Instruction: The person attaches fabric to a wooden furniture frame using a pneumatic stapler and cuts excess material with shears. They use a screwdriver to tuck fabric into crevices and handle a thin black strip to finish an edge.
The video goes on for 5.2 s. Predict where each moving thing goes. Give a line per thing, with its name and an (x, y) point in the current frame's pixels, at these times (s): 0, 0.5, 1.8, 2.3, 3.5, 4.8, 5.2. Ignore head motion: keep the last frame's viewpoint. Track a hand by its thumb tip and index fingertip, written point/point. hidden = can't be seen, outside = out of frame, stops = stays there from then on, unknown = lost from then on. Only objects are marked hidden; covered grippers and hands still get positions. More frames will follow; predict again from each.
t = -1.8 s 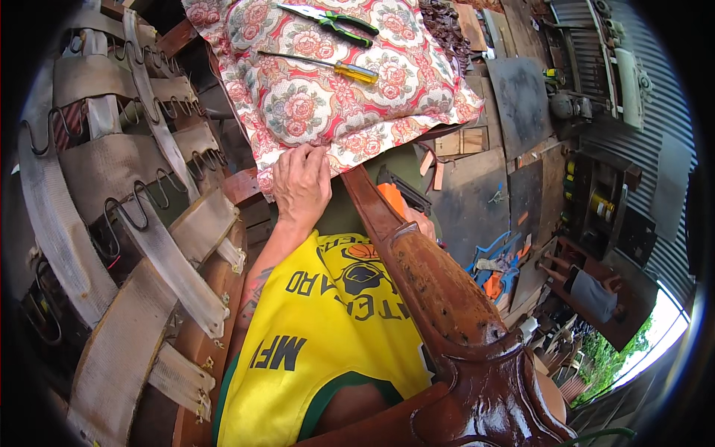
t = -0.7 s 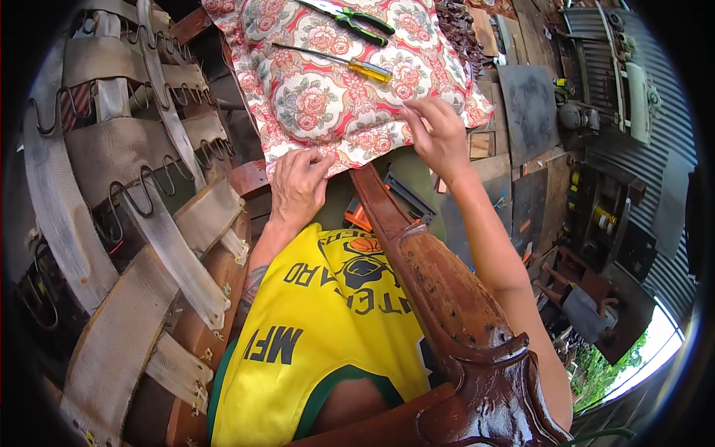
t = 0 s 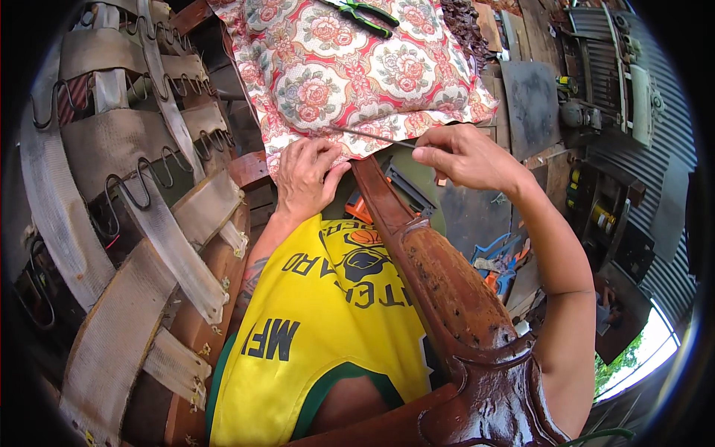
yellow-handled screwdriver: (411, 145) (426, 164) (398, 131) (390, 143) (396, 138) (452, 149) (499, 199)
red and white floral fabric: (355, 70) (356, 70) (356, 71) (357, 70) hidden (347, 36) (400, 67)
left hand: (335, 165)/(337, 144) (324, 175)/(325, 164) (340, 151)/(332, 129) (339, 157)/(348, 132) unknown
right hand: (413, 151)/(419, 153) (432, 163)/(429, 159) (409, 128)/(415, 135) (404, 154)/(412, 154) (403, 140)/(400, 140) (465, 155)/(462, 158) (497, 207)/(492, 197)

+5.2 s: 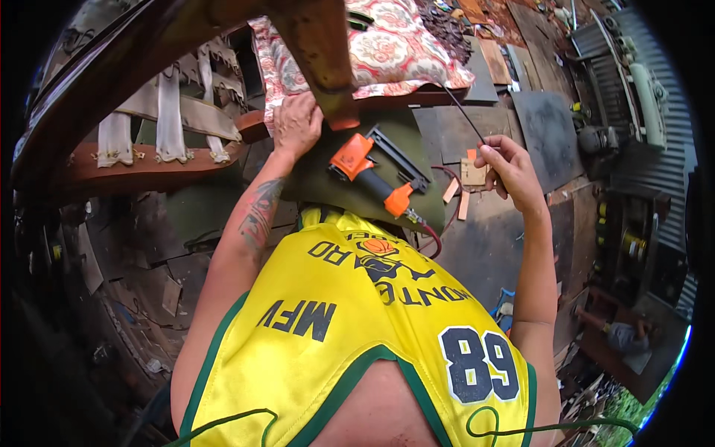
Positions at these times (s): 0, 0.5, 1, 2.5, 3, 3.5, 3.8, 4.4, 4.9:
yellow-handled screwdriver: (478, 134) (482, 230) (432, 121) (403, 82) (387, 84) (390, 88) (372, 85) (367, 82) (361, 78)
red and white floral fabric: (374, 47) (358, 44) (367, 65) (347, 67) stops
left hand: (317, 112)/(316, 103) (310, 106)/(307, 94) (317, 119)/(315, 109) (316, 117)/(316, 104) (318, 97)/(315, 88) (315, 89)/(311, 85) stops
right hand: (482, 150)/(480, 150) (481, 236)/(475, 234) (442, 142)/(438, 134) (416, 82)/(411, 79) (396, 83)/(395, 85) (396, 91)/(389, 88) (388, 85)/(380, 83) (385, 80)/(378, 80) (377, 69)/(377, 75)

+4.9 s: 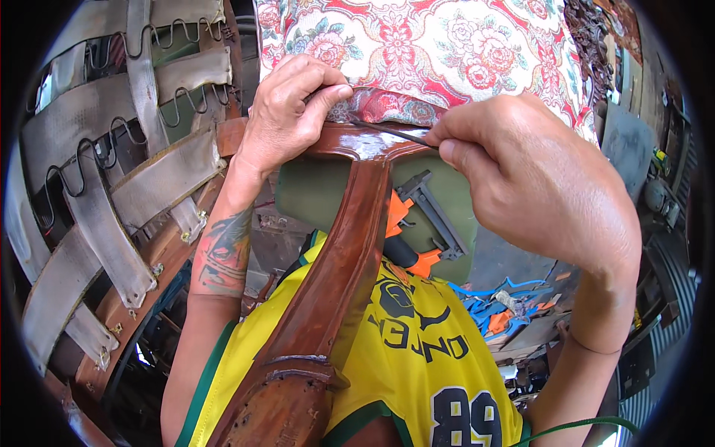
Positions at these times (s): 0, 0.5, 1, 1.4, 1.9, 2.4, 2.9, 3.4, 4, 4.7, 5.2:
yellow-handled screwdriver: (422, 141) (353, 88) (324, 107) (314, 97) (311, 103) (193, 143) (242, 170) (288, 194) hidden hidden hidden
green and black long-nose pliers: outside outside outside outside outside outside outside outside (250, 342) (314, 283) (314, 337)
red and white floral fabric: (416, 50) (405, 97) (479, 61) (476, 60) (474, 57) (466, 53) (458, 43) stops
left hand: (341, 90)/(337, 85) (336, 96)/(333, 83) (328, 94)/(331, 84) (341, 91)/(340, 75) (337, 90)/(336, 75) (291, 135)/(277, 98) (244, 154)/(205, 114) (305, 202)/(279, 167) (299, 185)/(277, 145) (300, 172)/(278, 149) (271, 167)/(264, 153)
right hand: (460, 143)/(456, 140) (152, 69)/(198, 80) (82, 143)/(160, 132) (86, 82)/(181, 119) (96, 116)/(183, 131) (159, 215)/(187, 170) (178, 253)/(191, 202) outside (351, 311)/(346, 224) (387, 260)/(399, 203) (344, 322)/(336, 259)

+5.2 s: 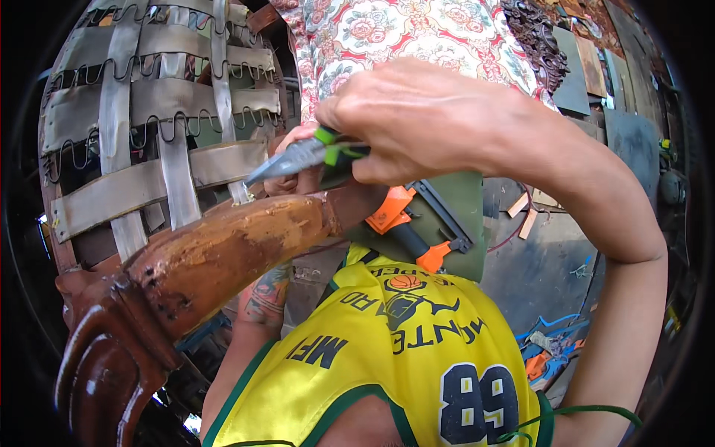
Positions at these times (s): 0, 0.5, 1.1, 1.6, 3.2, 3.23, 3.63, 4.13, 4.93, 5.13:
yellow-handled screwdriver: hidden (313, 153) (309, 179) (314, 178) (318, 179) (318, 179) (309, 184) (294, 129) (299, 97) (299, 93)
green and black long-nose pliers: (318, 151) (381, 28) (425, 20) stops
red and white floral fabric: (402, 39) (402, 39) (405, 63) (402, 61) (381, 66) (380, 67) (381, 68) (385, 67) stops
left hand: (307, 148)/(303, 143) (313, 166)/(298, 141) (299, 201)/(283, 156) (307, 170)/(321, 189) (314, 183)/(324, 205) (314, 183)/(323, 205) (306, 189)/(309, 189) (260, 139)/(260, 126) (268, 90)/(269, 74) (269, 85)/(270, 69)
right hand: (337, 156)/(334, 126) (402, 50)/(413, 42) (332, 166)/(339, 159) (364, 147)/(360, 133) (358, 114)/(362, 104) stops

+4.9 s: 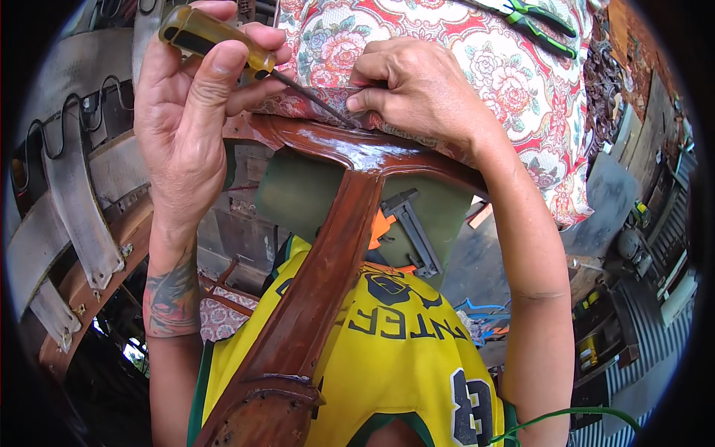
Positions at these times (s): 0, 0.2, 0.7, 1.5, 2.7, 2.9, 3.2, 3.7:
yellow-handled screwdriver: (266, 67) (268, 61) (275, 62) (320, 56) (331, 84) (333, 83) (331, 87) (327, 86)
green and black long-nose pliers: (517, 13) (517, 13) (517, 13) (517, 13) (421, 35) hidden hidden outside
red and white floral fabric: (433, 56) (434, 56) (433, 54) (442, 52) outside stops
left hand: (208, 55)/(221, 14) (210, 46)/(226, 4) (223, 46)/(236, 3) (302, 46)/outside (330, 94)/(344, 55) (333, 102)/(351, 62) (332, 100)/(350, 59) (324, 96)/(339, 54)
right hand: (357, 101)/(371, 86) (357, 102)/(370, 86) (358, 103)/(371, 87) (357, 102)/(368, 89) (505, 144)/(525, 80) (533, 88)/outside unknown

